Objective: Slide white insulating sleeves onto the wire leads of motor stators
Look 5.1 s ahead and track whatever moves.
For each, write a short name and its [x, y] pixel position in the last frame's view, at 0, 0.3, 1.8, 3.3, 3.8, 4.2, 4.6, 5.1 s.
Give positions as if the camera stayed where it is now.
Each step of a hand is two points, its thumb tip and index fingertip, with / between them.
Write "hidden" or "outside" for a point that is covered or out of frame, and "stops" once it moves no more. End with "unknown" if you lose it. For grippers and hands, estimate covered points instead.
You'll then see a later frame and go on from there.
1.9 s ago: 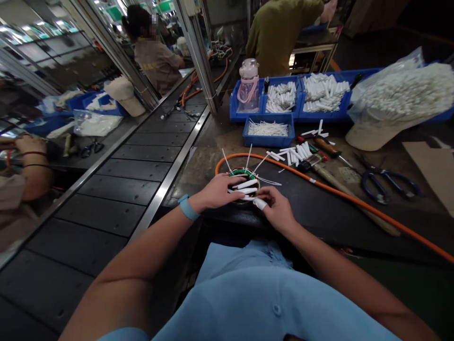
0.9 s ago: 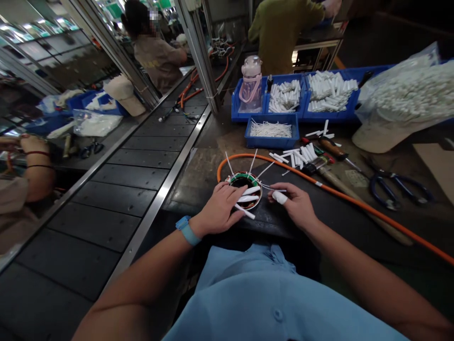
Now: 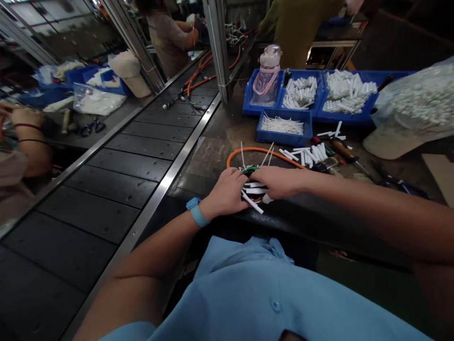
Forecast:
right hand: [268, 198]/[254, 187] [269, 192]/[253, 183] [268, 183]/[262, 186] [266, 215]/[260, 211] [264, 219]/[257, 212] [266, 216]/[261, 209] [268, 210]/[263, 205] [265, 217]/[259, 210]

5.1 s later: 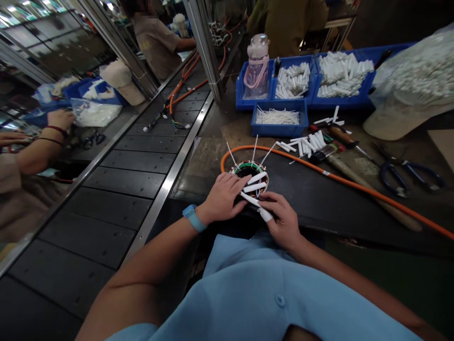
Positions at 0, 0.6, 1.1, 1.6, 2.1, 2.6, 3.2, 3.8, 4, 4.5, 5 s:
left hand: [247, 201]/[252, 177] [260, 192]/[257, 180] [261, 192]/[254, 182] [263, 193]/[255, 184] [258, 193]/[258, 185] [259, 197]/[264, 174] [259, 195]/[260, 174] [259, 195]/[259, 175] [258, 196]/[258, 175] [255, 196]/[258, 176] [260, 201]/[259, 176]
right hand: [264, 211]/[257, 205] [267, 207]/[256, 203] [261, 219]/[251, 211] [265, 213]/[256, 207] [263, 205]/[262, 200] [263, 198]/[263, 194] [267, 198]/[263, 191] [268, 193]/[262, 190] [268, 200]/[260, 195] [262, 207]/[263, 204] [263, 196]/[267, 190]

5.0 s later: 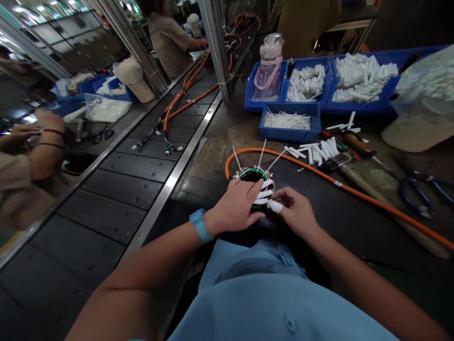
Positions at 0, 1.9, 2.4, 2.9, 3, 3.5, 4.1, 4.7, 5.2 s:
white cable tie: hidden hidden hidden hidden [299, 197] [282, 219] [273, 194] stops
left hand: [264, 211]/[265, 183] [277, 205]/[265, 189] [273, 206]/[266, 184] [266, 198]/[268, 182] [266, 199]/[269, 182] [266, 198]/[267, 182] [265, 198]/[273, 185] [266, 198]/[274, 189] [266, 198]/[275, 189]
right hand: [269, 205]/[273, 199] [290, 181]/[281, 169] unknown

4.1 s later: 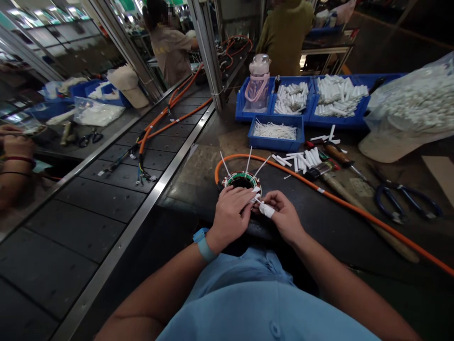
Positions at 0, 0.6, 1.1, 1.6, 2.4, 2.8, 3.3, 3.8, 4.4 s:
left hand: [251, 204]/[258, 192] [251, 205]/[259, 196] [251, 205]/[260, 196] [251, 204]/[252, 191] [259, 210]/[248, 205] [247, 216]/[241, 201] [249, 209]/[247, 184] [239, 215]/[245, 190] [242, 213]/[243, 200]
right hand: [259, 208]/[265, 203] [258, 207]/[265, 201] [258, 210]/[267, 202] [256, 200]/[263, 204] [250, 188]/[252, 192] [325, 153]/[324, 145] unknown

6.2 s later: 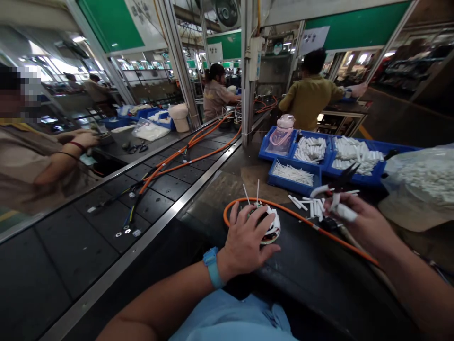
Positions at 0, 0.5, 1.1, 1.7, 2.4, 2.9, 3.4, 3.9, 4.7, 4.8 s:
cutting pliers with white handles: [336, 190] [295, 289] [287, 272] [285, 263] [286, 247] [281, 248] [273, 257] [271, 274] [349, 212] [366, 227]
left hand: [282, 249]/[276, 216] [293, 296]/[295, 298] [274, 247]/[264, 235] [274, 245]/[266, 236] [273, 241]/[265, 237] [273, 241]/[265, 236] [270, 239]/[265, 235] [266, 247]/[263, 231] [254, 232]/[260, 220] [254, 230]/[260, 221]
right hand: [330, 207]/[329, 204] [285, 309]/[272, 291] [293, 273]/[283, 280] [289, 263]/[281, 271] [287, 246]/[281, 253] [274, 252]/[271, 252] [267, 261]/[267, 259] [265, 277]/[262, 274] [350, 207]/[346, 196] [409, 200]/[417, 192]

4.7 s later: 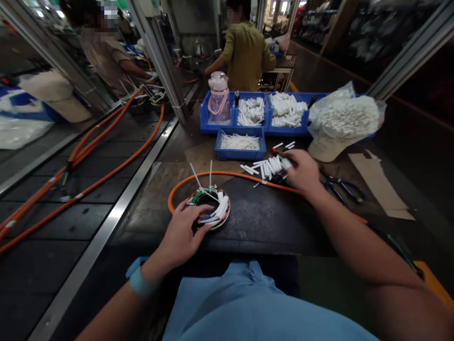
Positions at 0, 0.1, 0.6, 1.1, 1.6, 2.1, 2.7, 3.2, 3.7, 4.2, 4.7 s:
cutting pliers with white handles: [289, 167] [302, 174] stops
white cable tie: hidden hidden hidden [238, 244] [233, 246] [218, 226] [221, 229] [221, 228] [214, 220] hidden hidden
left hand: [210, 224]/[213, 209] [209, 223]/[213, 210] [211, 227]/[216, 213] [212, 228]/[213, 207] [213, 229]/[216, 205] [211, 228]/[219, 219] [212, 233]/[221, 220] [212, 233]/[220, 220] [213, 230]/[217, 217] [217, 233]/[210, 227] [219, 230]/[213, 224]
right hand: [289, 163]/[284, 154] [325, 144]/[329, 135] [335, 141]/[327, 130] [269, 285]/[259, 285] [259, 283]/[251, 286] [222, 240]/[226, 227] [225, 241]/[229, 230] [223, 239]/[228, 229] [218, 234]/[225, 235] [220, 217]/[217, 219] [209, 211]/[213, 214]

